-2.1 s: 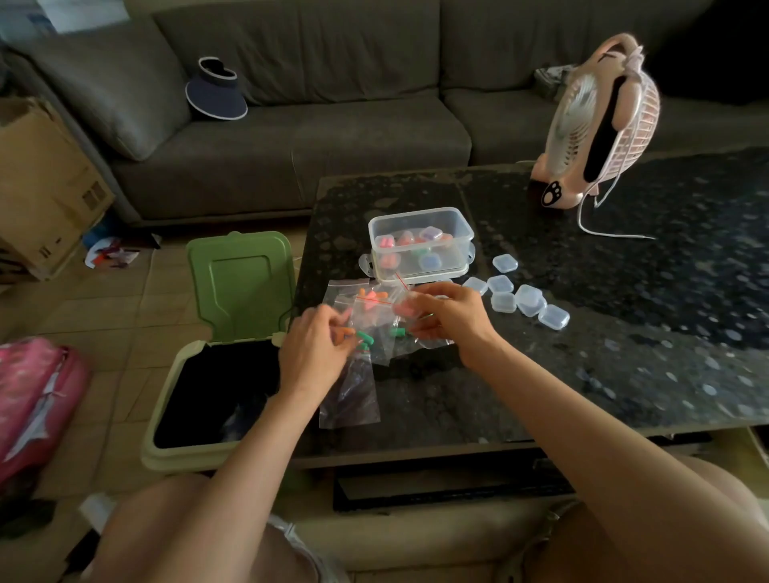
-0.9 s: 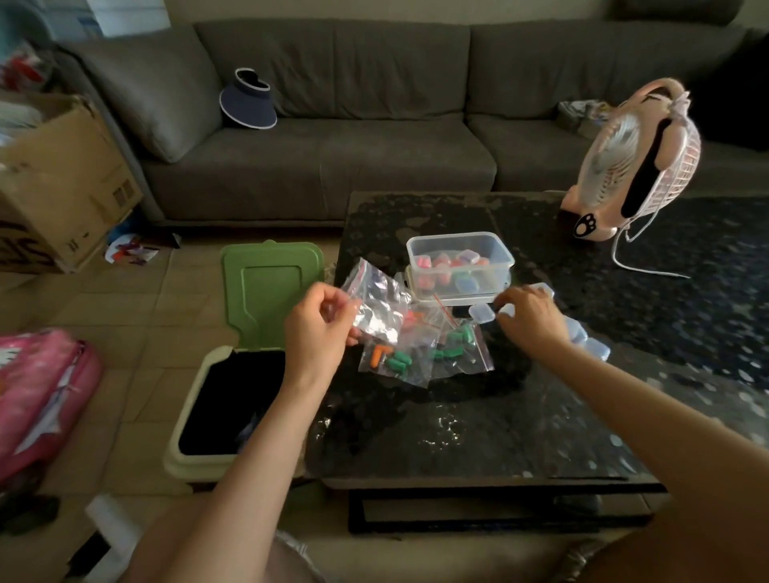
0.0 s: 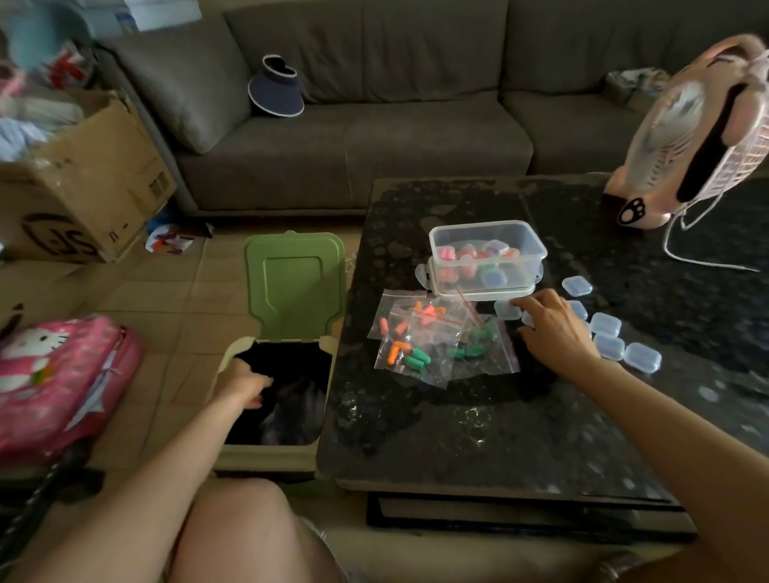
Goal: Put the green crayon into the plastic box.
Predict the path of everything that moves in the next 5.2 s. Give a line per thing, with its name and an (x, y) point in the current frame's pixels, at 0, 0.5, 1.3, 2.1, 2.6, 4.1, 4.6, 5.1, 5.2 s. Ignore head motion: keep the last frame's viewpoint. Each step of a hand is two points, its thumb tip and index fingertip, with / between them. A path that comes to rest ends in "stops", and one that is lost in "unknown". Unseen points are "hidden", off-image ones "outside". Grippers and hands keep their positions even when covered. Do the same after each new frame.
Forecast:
clear zip bag: (425, 361) (425, 361) (461, 327) (519, 407) (513, 411) (482, 358) (466, 366) (482, 364) (489, 365)
small clear plastic case: (530, 317) (529, 326) (550, 367) stops
short green crayon: (421, 356) (421, 356) (458, 339) (540, 419) (538, 417) hidden hidden hidden hidden
short green crayon: (413, 363) (413, 363) (450, 344) (548, 422) (546, 423) hidden hidden hidden hidden
left hand: (269, 384)/(253, 377) (389, 327)/(373, 317) (448, 322)/(454, 325) (504, 370)/(489, 355) (492, 397)/(495, 366) (491, 341)/(492, 338) (507, 345)/(482, 343) (506, 335)/(495, 339) (490, 339)/(489, 343)
right hand: (528, 325)/(516, 297) (525, 329)/(519, 304) (487, 343)/(476, 303) (514, 376)/(506, 365) (503, 386)/(498, 368) (500, 341)/(508, 323) (498, 351)/(497, 328) (505, 343)/(510, 338) (510, 341)/(517, 337)

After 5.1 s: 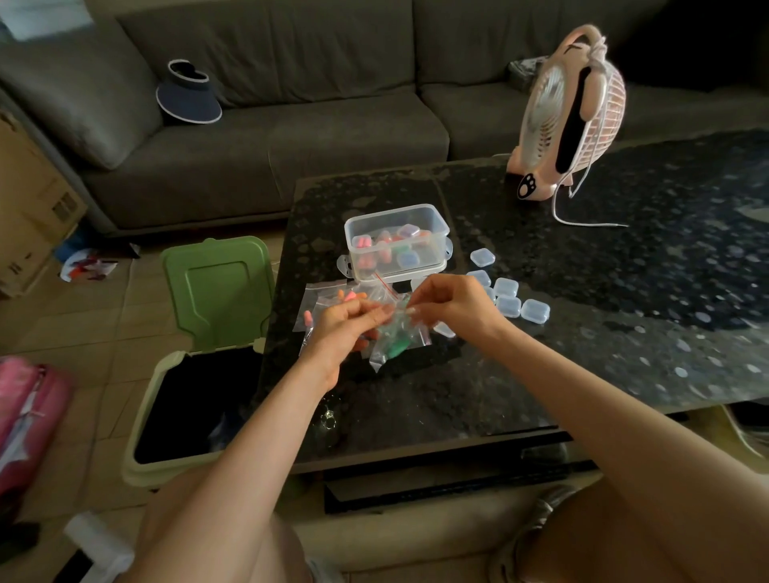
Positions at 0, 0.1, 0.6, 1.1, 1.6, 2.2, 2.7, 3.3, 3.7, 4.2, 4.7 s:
clear zip bag: (392, 337) (400, 337) (386, 343) (391, 344) (415, 348) (434, 354) (422, 341) (417, 347) (406, 348) (397, 354) (397, 339)
short green crayon: hidden hidden hidden hidden hidden hidden hidden (428, 358) (423, 365) (407, 363) (391, 362)
short green crayon: hidden hidden hidden hidden hidden hidden hidden (440, 357) (434, 366) (416, 367) (398, 369)
left hand: (403, 306)/(398, 312) (395, 312)/(395, 317) (390, 317)/(383, 323) (388, 305)/(394, 311) (410, 329)/(411, 318) (414, 326)/(415, 321) (400, 318)/(396, 320) (392, 308)/(388, 317) (377, 320)/(373, 333) (374, 349)/(381, 361) (383, 345)/(387, 363)
right hand: (410, 314)/(412, 309) (414, 312)/(418, 307) (403, 318)/(413, 311) (407, 324)/(408, 316) (417, 317)/(422, 312) (408, 320)/(419, 316) (418, 312)/(402, 287) (422, 308)/(411, 297) (420, 341)/(423, 334) (425, 342)/(422, 333) (418, 312)/(417, 308)

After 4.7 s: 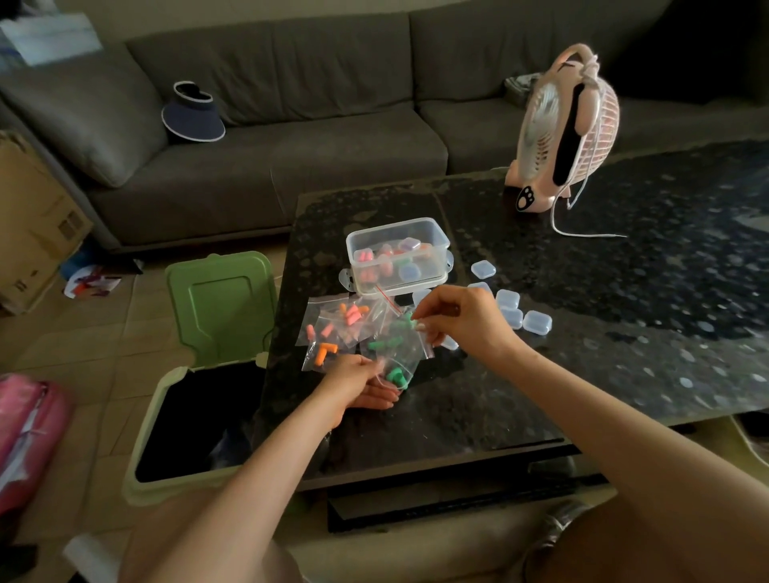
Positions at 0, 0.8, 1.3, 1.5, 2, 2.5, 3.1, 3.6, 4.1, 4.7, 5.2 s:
clear zip bag: (400, 352) (401, 303) (382, 302) stops
small clear plastic case: (448, 341) (448, 341) (436, 333) (397, 332) (383, 331) (374, 328) (364, 324) (363, 335) (363, 341) (365, 340) (381, 342)
short green crayon: (394, 375) (392, 370) (392, 370) (392, 370) (392, 370) (392, 370) (392, 370) (391, 373) (381, 334) (373, 343) (387, 348)
short green crayon: (401, 382) (406, 372) (406, 372) (406, 372) (406, 372) (406, 372) (406, 372) (406, 372) (406, 372) (420, 388) (393, 324)
left hand: (386, 359)/(390, 376) (372, 357)/(378, 371) (386, 356)/(383, 352) (412, 352)/(392, 328) (398, 344)/(382, 327) (394, 330)/(376, 316) (382, 334)/(352, 312) (377, 346)/(351, 326) (376, 355)/(354, 330) (380, 354)/(355, 331) (394, 359)/(370, 326)
right hand: (420, 325)/(419, 321) (435, 301)/(437, 287) (435, 334)/(428, 323) (400, 348)/(391, 317) (387, 335)/(381, 318) (371, 329)/(369, 319) (411, 361)/(399, 354) (392, 366)/(398, 359) (385, 325)/(386, 324) (423, 414)/(414, 381) (396, 331)/(394, 320)

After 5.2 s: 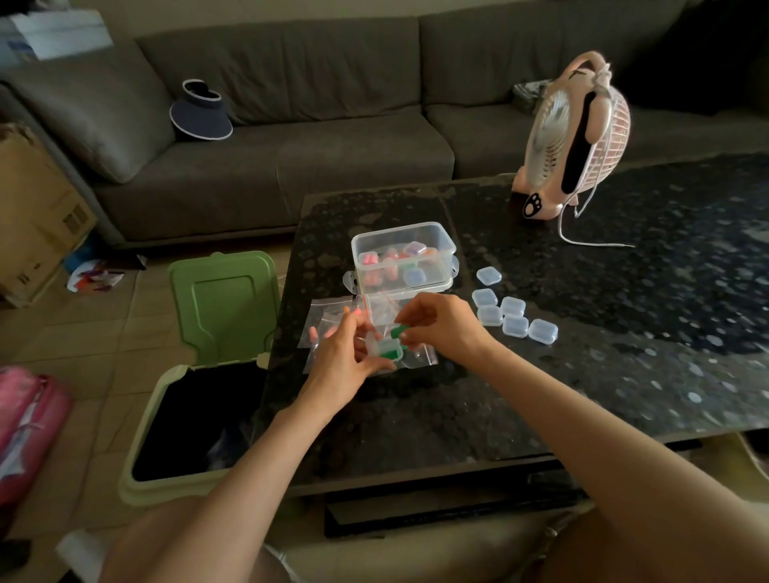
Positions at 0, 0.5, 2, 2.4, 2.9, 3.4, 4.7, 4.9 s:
clear zip bag: (386, 308) (386, 308) (375, 307) (338, 310) (203, 370) hidden hidden hidden
small clear plastic case: (384, 347) (384, 342) (392, 244) stops
short green crayon: (399, 331) (388, 342) hidden hidden hidden hidden hidden hidden
clear zip bag: (412, 356) (412, 356) (412, 356) (412, 356) (412, 356) (412, 356) (425, 407) (419, 404)
pair of short green crayons: (392, 348) (392, 348) (392, 348) (392, 348) (392, 348) (392, 348) (425, 413) (419, 409)
left hand: (398, 364)/(374, 330) (399, 359)/(382, 326) (385, 329)/(380, 309) (310, 317)/(311, 310) (176, 377)/(175, 368) (235, 348)/(226, 344) (416, 370)/(409, 355) (408, 368)/(398, 353)
right hand: (400, 336)/(399, 325) (395, 321)/(397, 322) (407, 264)/(408, 256) (410, 325)/(405, 322) (407, 345)/(402, 341) (414, 336)/(410, 332) (432, 364)/(430, 357) (420, 364)/(419, 358)

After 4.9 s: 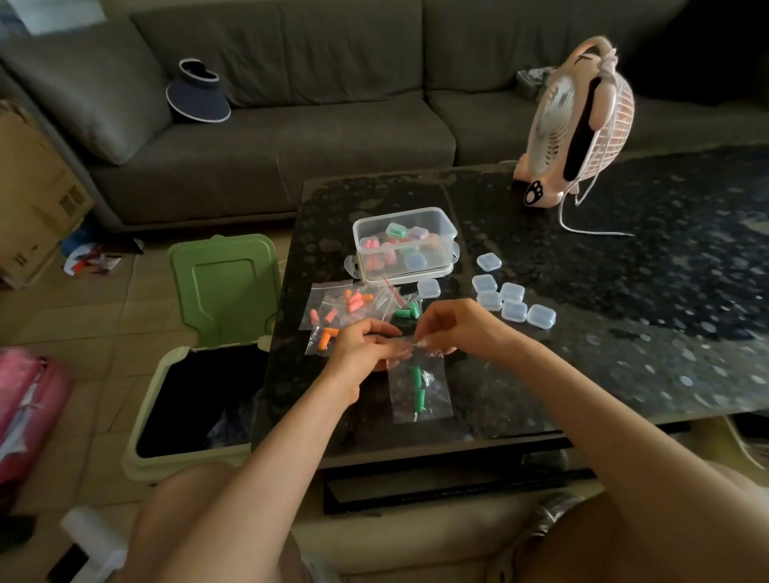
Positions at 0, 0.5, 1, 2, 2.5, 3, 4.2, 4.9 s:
clear zip bag: (419, 383) (400, 384) (413, 390) (409, 392) (407, 387) (414, 394) (406, 348) (402, 338)
pair of short green crayons: (419, 389) (404, 392) (416, 399) (411, 402) (407, 397) (416, 402) (417, 349) (395, 352)
left hand: (409, 350)/(400, 335) (418, 347)/(395, 340) (415, 354)/(409, 345) (403, 340)/(402, 342) (400, 332)/(397, 336) (409, 353)/(409, 355) (378, 339)/(382, 351) (381, 336)/(384, 353)
right hand: (420, 346)/(419, 339) (419, 356)/(409, 342) (445, 351)/(416, 353) (417, 361)/(422, 354) (415, 354)/(420, 347) (418, 356)/(417, 356) (435, 344)/(431, 338) (421, 324)/(430, 323)

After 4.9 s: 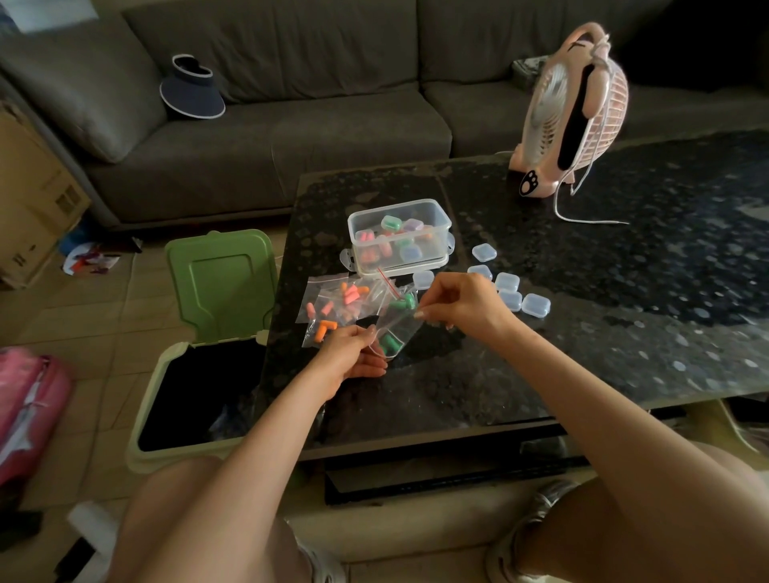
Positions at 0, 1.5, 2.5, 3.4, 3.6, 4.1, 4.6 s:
clear zip bag: (396, 328) (355, 315) hidden hidden hidden hidden hidden
pair of short green crayons: (390, 343) (384, 347) (384, 347) (401, 331) (410, 334) hidden hidden
small clear plastic case: hidden (466, 298) (357, 314) (361, 324) (364, 325) (366, 327) (355, 327)
left hand: (377, 327)/(380, 344) (334, 309)/(322, 295) (374, 326)/(351, 308) (383, 341)/(378, 313) (381, 344)/(380, 305) (382, 339)/(371, 316) (373, 341)/(368, 300)
right hand: (415, 314)/(424, 313) (465, 295)/(457, 286) (363, 303)/(373, 301) (400, 340)/(381, 334) (389, 338)/(376, 329) (379, 331)/(378, 327) (395, 341)/(381, 333)

